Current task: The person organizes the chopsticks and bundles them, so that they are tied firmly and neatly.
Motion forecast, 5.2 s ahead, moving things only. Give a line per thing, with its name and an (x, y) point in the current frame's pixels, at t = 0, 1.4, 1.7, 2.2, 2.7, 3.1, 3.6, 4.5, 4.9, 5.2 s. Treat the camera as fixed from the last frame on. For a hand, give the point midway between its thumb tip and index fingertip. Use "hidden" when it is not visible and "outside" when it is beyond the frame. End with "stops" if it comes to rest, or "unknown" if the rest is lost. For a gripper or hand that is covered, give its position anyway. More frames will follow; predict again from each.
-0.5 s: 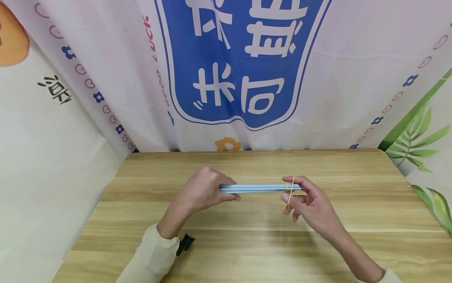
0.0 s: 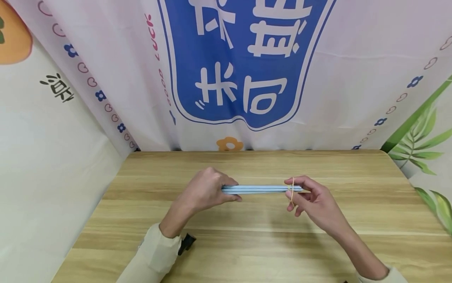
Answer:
yellow rubber band: (292, 192) (286, 192) (286, 193) (284, 193) (281, 188) (281, 190) stops
right hand: (279, 190) (278, 194) (277, 193) (270, 194) (276, 190) (276, 191) (274, 191) (269, 196) stops

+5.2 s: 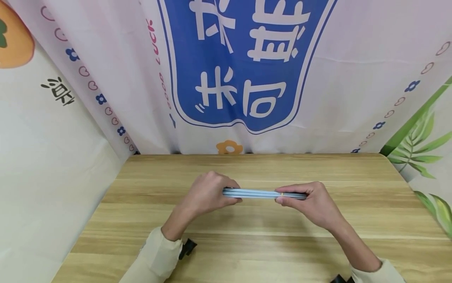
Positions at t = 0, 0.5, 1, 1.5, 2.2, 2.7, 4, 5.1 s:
yellow rubber band: (281, 195) (280, 191) (278, 190) (274, 189) (273, 191) (273, 192) (268, 191) (266, 193)
right hand: (270, 196) (275, 192) (271, 192) (267, 191) (267, 192) (267, 192) (260, 193) (259, 196)

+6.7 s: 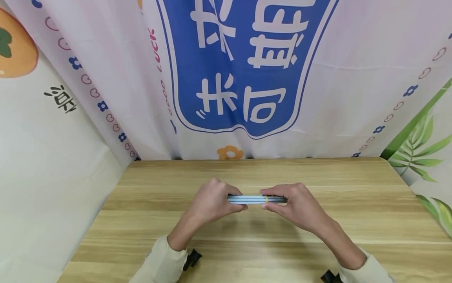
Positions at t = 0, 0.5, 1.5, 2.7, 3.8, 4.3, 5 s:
right hand: (255, 199) (261, 201) (256, 201) (255, 203) (254, 204) (254, 204) (271, 199)

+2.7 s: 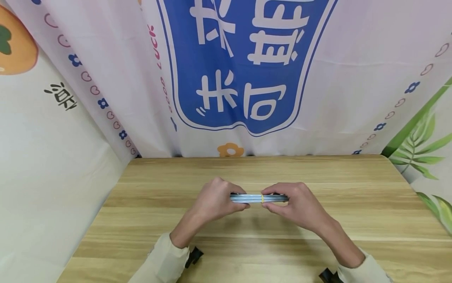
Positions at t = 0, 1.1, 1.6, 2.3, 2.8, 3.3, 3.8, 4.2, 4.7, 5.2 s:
left hand: (241, 203) (240, 204) (240, 204) (237, 202) (236, 202) (231, 201) (222, 197) (221, 202) stops
right hand: (255, 200) (254, 201) (254, 201) (271, 197) (280, 196) (284, 201) (284, 204) (283, 204) stops

